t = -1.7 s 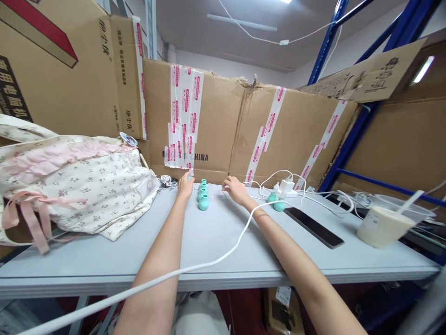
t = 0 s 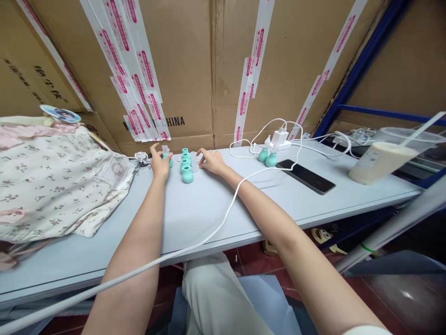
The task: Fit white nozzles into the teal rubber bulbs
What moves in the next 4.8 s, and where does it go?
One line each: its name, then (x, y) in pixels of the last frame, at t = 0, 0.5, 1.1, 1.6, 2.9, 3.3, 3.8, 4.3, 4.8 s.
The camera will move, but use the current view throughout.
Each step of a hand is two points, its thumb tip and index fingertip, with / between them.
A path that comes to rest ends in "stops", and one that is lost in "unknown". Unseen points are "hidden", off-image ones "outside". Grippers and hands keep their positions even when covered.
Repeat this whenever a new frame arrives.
teal rubber bulb: (168, 161) (176, 154) (189, 144) (167, 157) (172, 146) (199, 143) (192, 183) stops
clear plastic cap: (165, 150) (177, 147) (194, 142) (200, 162) (196, 172) stops
left hand: (172, 154)/(162, 145) (190, 144)/(193, 140) (190, 145)/(188, 149) (173, 155)/(170, 155) (176, 152)/(169, 139) (201, 149)/(200, 135) (165, 152)/(169, 157) (174, 159)/(173, 152) (178, 159)/(177, 158)
right hand: (201, 166)/(197, 157) (194, 141)/(188, 127) (191, 142)/(191, 140) (201, 168)/(201, 162) (198, 155)/(196, 147) (198, 142)/(198, 137) (193, 182)/(189, 175) (191, 185)/(186, 178) (197, 156)/(195, 156)

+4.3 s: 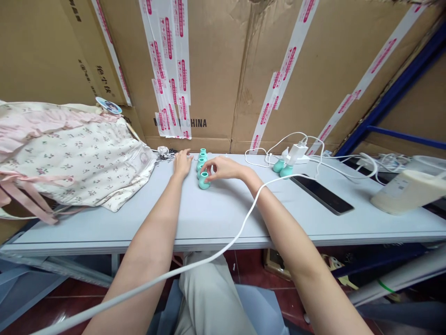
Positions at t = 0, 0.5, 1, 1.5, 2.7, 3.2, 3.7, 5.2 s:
teal rubber bulb: (278, 167) (278, 167) (278, 167) (278, 167) (278, 167) (278, 167) hidden (212, 150)
small white nozzle: hidden hidden (226, 146) (231, 167) (230, 167) (230, 168) (232, 170) hidden
left hand: (192, 156)/(191, 150) (195, 157)/(194, 156) (230, 148)/(228, 147) (197, 142)/(198, 144) (192, 155)/(194, 156) (192, 156)/(195, 157) (194, 157)/(196, 158) (227, 148)/(227, 139)
right hand: (206, 182)/(202, 175) (216, 156)/(214, 156) (227, 144)/(228, 143) (233, 164)/(231, 162) (235, 166)/(231, 165) (236, 166)/(231, 164) (287, 146)/(284, 143) (228, 141)/(225, 142)

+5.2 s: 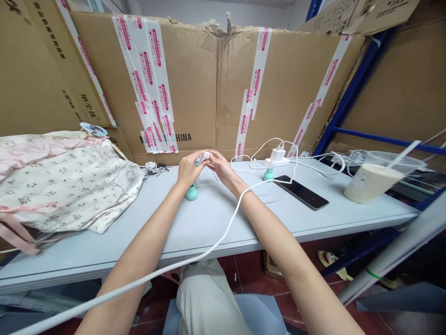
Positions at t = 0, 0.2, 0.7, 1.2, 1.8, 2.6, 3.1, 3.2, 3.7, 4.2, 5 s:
teal rubber bulb: (196, 163) (193, 163) (194, 163) (197, 164) hidden hidden (165, 169) hidden hidden hidden hidden
clear plastic cap: (200, 159) (197, 160) (199, 158) (202, 161) (201, 160) (203, 160) (168, 165) (171, 170) (175, 167) stops
small white nozzle: (206, 154) (206, 155) (204, 158) hidden hidden hidden (174, 165) (176, 171) hidden hidden hidden
left hand: (208, 160)/(208, 151) (204, 157)/(206, 156) (202, 160)/(201, 159) (204, 161)/(206, 159) (204, 161)/(204, 160) (202, 160)/(203, 162) (175, 167)/(172, 166) (177, 173)/(173, 172) (180, 174)/(176, 172) (184, 171)/(182, 169) (183, 171)/(180, 169)
right hand: (209, 153)/(207, 154) (210, 152)/(207, 158) (208, 156)/(208, 157) (210, 157)/(208, 158) (208, 158)/(206, 156) (208, 154)/(207, 156) (207, 169)/(208, 170) (207, 170)/(206, 171) (210, 170)/(208, 172) stops

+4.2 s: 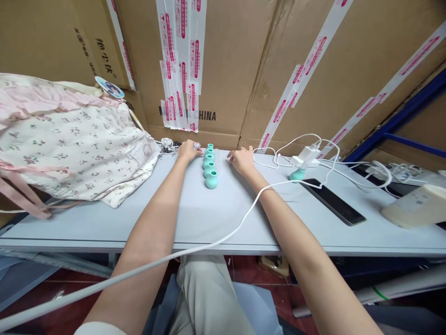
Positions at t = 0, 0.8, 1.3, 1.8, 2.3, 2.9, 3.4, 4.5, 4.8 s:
teal rubber bulb: hidden hidden (190, 143) (218, 138) (216, 143) (215, 147) stops
clear plastic cap: (197, 145) (195, 145) (192, 138) (222, 133) hidden hidden (226, 146) stops
left hand: (202, 154)/(199, 151) (201, 153)/(198, 151) (198, 138)/(193, 139) (220, 142)/(223, 133) (228, 147)/(228, 141) (227, 152)/(226, 150) stops
right hand: (232, 159)/(228, 158) (232, 159)/(229, 158) (236, 141)/(236, 142) (232, 137)/(225, 127) (229, 144)/(226, 143) stops

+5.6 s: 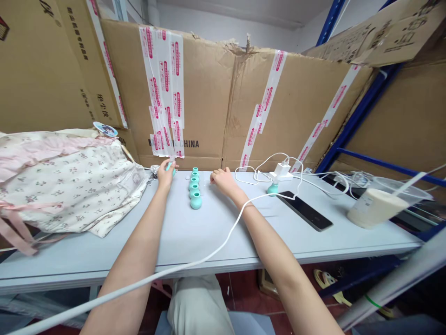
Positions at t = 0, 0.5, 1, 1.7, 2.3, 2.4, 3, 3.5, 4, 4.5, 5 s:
teal rubber bulb: (168, 167) (171, 171) (175, 172) (199, 169) (201, 167) (195, 165) (179, 171) (177, 171) (179, 176) (182, 176) (190, 166)
clear plastic cap: (172, 159) (176, 165) (180, 166) (206, 167) (206, 166) (207, 165) (207, 188) (205, 195) stops
left hand: (177, 161)/(174, 160) (179, 167)/(177, 166) (183, 169)/(181, 167) (202, 171)/(203, 161) (201, 169)/(200, 170) (196, 166)/(194, 169) (185, 173)/(181, 169) (182, 173)/(180, 169) (188, 177)/(183, 169) (188, 177)/(186, 176) (195, 161)/(197, 159)
right hand: (212, 180)/(213, 182) (207, 187)/(208, 187) (208, 187)/(208, 186) (203, 167)/(202, 163) (205, 167)/(204, 165) (209, 166)/(206, 162) (207, 190)/(207, 184) (207, 198)/(203, 191) (207, 196)/(205, 186) (208, 185)/(208, 183) (207, 171)/(206, 164)

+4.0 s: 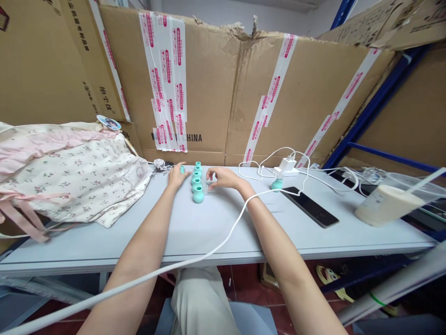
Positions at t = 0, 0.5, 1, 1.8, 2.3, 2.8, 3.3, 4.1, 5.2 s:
teal rubber bulb: (182, 170) (185, 170) (192, 159) (217, 170) (218, 169) (215, 165) (182, 160) (183, 166) (186, 166)
small white nozzle: hidden hidden hidden hidden hidden (224, 166) (227, 183) stops
left hand: (191, 171)/(186, 164) (191, 171)/(189, 170) (197, 155)/(200, 153) (224, 166)/(219, 170) (229, 168)/(223, 171) (231, 166)/(226, 168) (187, 163)/(185, 155) (188, 166)/(185, 162) (190, 168)/(188, 164)
right hand: (209, 190)/(208, 180) (211, 179)/(211, 177) (209, 165)/(208, 158) (222, 168)/(225, 168) (228, 169)/(226, 171) (227, 172)/(228, 168) (230, 184)/(230, 183) (230, 183)/(230, 180) (277, 171)/(278, 169)

